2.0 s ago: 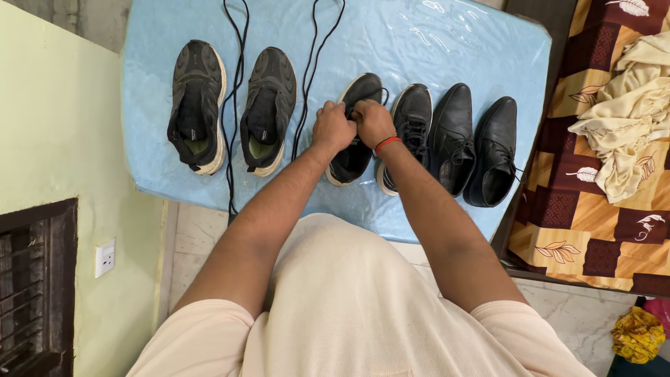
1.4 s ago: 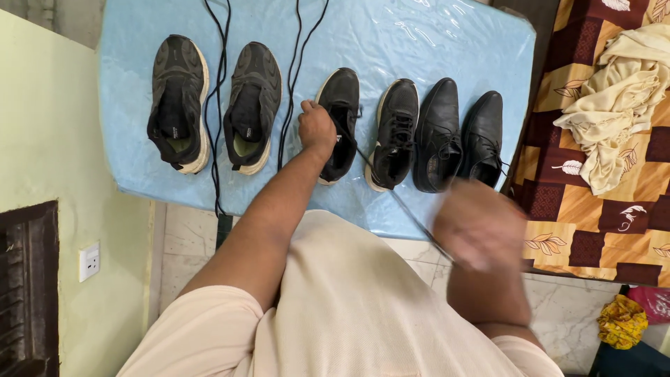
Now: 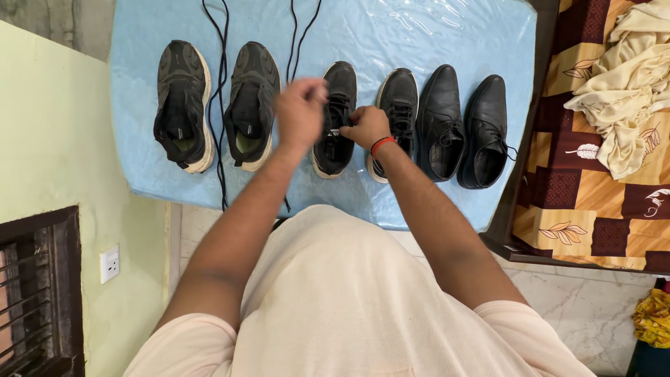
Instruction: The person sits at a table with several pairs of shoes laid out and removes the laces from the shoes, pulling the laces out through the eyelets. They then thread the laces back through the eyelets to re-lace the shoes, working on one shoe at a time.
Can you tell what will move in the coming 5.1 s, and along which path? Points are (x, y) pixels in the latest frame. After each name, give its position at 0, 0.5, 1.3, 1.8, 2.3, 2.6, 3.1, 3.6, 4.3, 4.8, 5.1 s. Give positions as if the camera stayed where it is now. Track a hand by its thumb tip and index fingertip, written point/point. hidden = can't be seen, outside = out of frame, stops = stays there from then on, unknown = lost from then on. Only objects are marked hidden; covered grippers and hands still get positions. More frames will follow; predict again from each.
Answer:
black shoelace: (336, 108) (337, 111) (341, 109) (354, 113) (414, 91) (362, 115) (346, 107) (346, 105) (349, 102) (350, 103) (344, 108)
left hand: (322, 89)/(323, 82) (346, 114)/(345, 112) (350, 117)/(344, 109) (359, 134)/(349, 108) (361, 137)/(343, 105) (341, 139)/(324, 100) (350, 121)/(330, 113) (347, 125)/(329, 119) (338, 120)/(331, 113) (338, 122)/(330, 109) (332, 125)/(319, 103)
right hand: (343, 130)/(354, 119) (358, 128)/(355, 119) (359, 113)/(354, 114) (370, 103)/(366, 108) outside/(647, 2) (427, 30)/(425, 30) (347, 107)/(346, 106) (347, 120)/(343, 111) (342, 113)/(345, 111) (339, 115)/(340, 114) (333, 136)/(340, 136)

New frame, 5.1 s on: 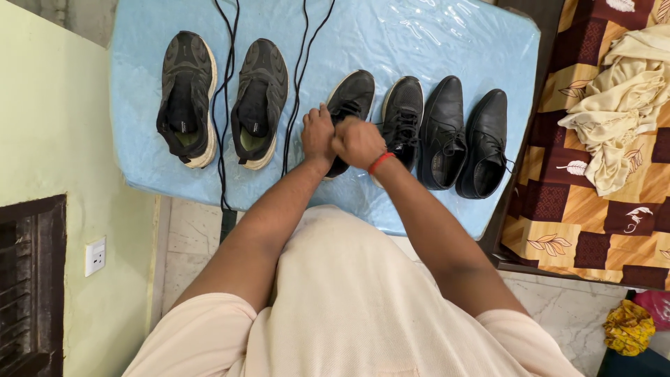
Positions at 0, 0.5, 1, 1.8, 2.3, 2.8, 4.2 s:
black shoelace: (349, 111) (365, 143) (356, 116) (343, 106) (343, 105) (344, 104) (361, 110)
left hand: (334, 126)/(321, 104) (328, 119)/(318, 100) (355, 121)/(356, 86) (348, 124)/(345, 125) (346, 122)/(347, 124) (353, 123)/(349, 117) (349, 122)/(327, 106)
right hand: (335, 138)/(342, 139) (465, 220)/(457, 228) (403, 136)/(405, 133) (355, 130)/(356, 123) (356, 130)/(353, 125) (356, 116)/(355, 119) (410, 50)/(404, 54)

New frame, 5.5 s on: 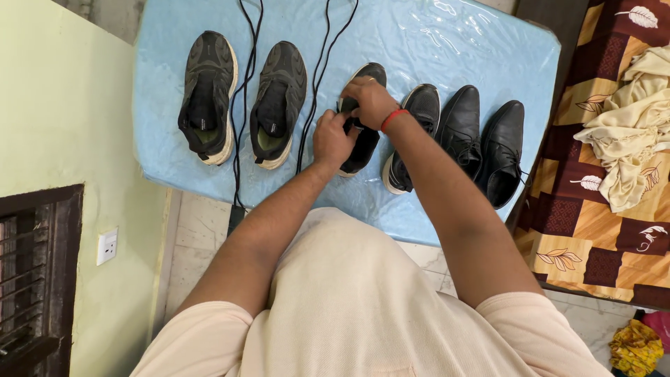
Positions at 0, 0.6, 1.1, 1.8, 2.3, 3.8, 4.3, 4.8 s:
left hand: (354, 129)/(348, 118) (349, 123)/(346, 116) (349, 121)/(347, 115) (346, 112)/(343, 114) (348, 130)/(348, 114) (370, 126)/(372, 120) (368, 129)/(366, 133) (365, 129)/(364, 133)
right hand: (355, 112)/(344, 96) (353, 121)/(356, 118) (358, 117)/(356, 118) (352, 121)/(353, 120) (360, 124)/(363, 123) (385, 128)/(388, 125) (377, 133)/(374, 130) (375, 134)/(372, 129)

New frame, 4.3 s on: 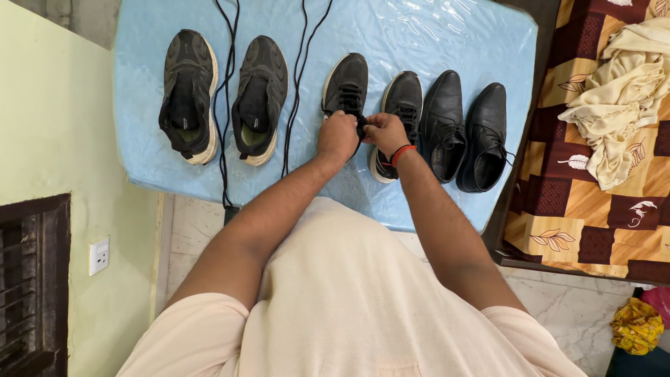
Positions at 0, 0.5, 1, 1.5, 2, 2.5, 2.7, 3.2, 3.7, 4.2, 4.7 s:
black shoelace: (348, 103) (346, 102) (346, 101) (350, 105) (362, 112) (346, 100) (342, 102) (339, 104) (339, 102) (336, 110) (347, 101)
left hand: (355, 122)/(353, 127) (352, 122)/(351, 127) (356, 120)/(355, 125) (335, 138)/(323, 107) (329, 142)/(325, 100) (341, 119)/(331, 107) (338, 119)/(333, 114) (339, 126)/(334, 124) (339, 129)/(336, 127) (341, 125)/(336, 123) (336, 122)/(334, 113)
right hand: (364, 126)/(361, 123) (362, 127)/(359, 122) (363, 112)/(362, 116) (371, 112)/(368, 116) (468, 72)/(461, 73) (366, 101)/(353, 99) (347, 103)/(338, 102) (343, 108)/(330, 99) (344, 109)/(337, 98) (339, 121)/(330, 111) (346, 126)/(351, 120)

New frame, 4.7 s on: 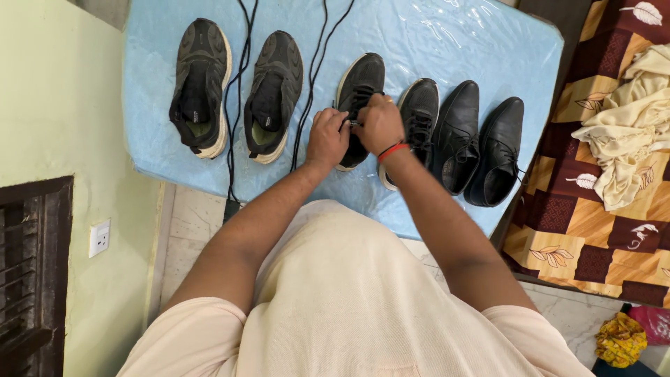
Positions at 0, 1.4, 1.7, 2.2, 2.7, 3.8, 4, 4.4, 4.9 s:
left hand: (347, 122)/(346, 113) (378, 141)/(381, 124) (358, 130)/(356, 127) (368, 133)/(365, 133) (363, 129)/(363, 131) (369, 143)/(371, 118) (368, 143)/(371, 118) (342, 104)/(329, 113) (360, 109)/(355, 100)
right hand: (357, 127)/(362, 122) (388, 137)/(389, 135) (371, 140)/(380, 127) (376, 131)/(374, 133) (377, 131)/(371, 131) (388, 123)/(387, 126) (407, 119)/(406, 122) (383, 103)/(381, 102) (363, 100)/(364, 93)

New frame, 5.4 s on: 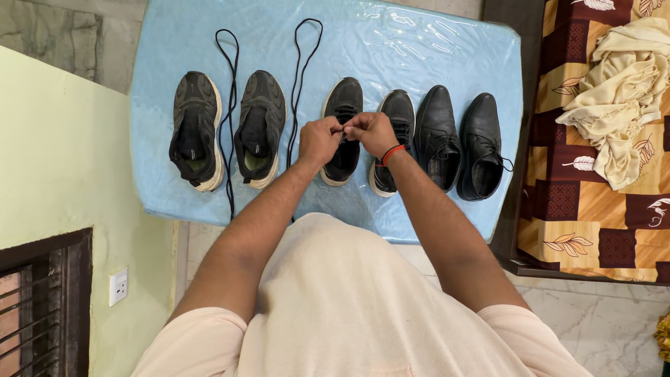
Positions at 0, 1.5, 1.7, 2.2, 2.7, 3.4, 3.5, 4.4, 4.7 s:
left hand: (343, 132)/(339, 130) (348, 128)/(338, 128) (347, 128)/(336, 129) (348, 129)/(339, 129) (353, 132)/(348, 124) (354, 135)/(349, 136) (355, 136)/(351, 135) stops
right hand: (346, 130)/(344, 127) (347, 141)/(352, 130) (348, 141)/(348, 133) (355, 139)/(356, 138) (355, 132)/(357, 129) (356, 143)/(355, 130) (358, 142)/(356, 133) (353, 145)/(355, 141) (358, 145)/(361, 146)

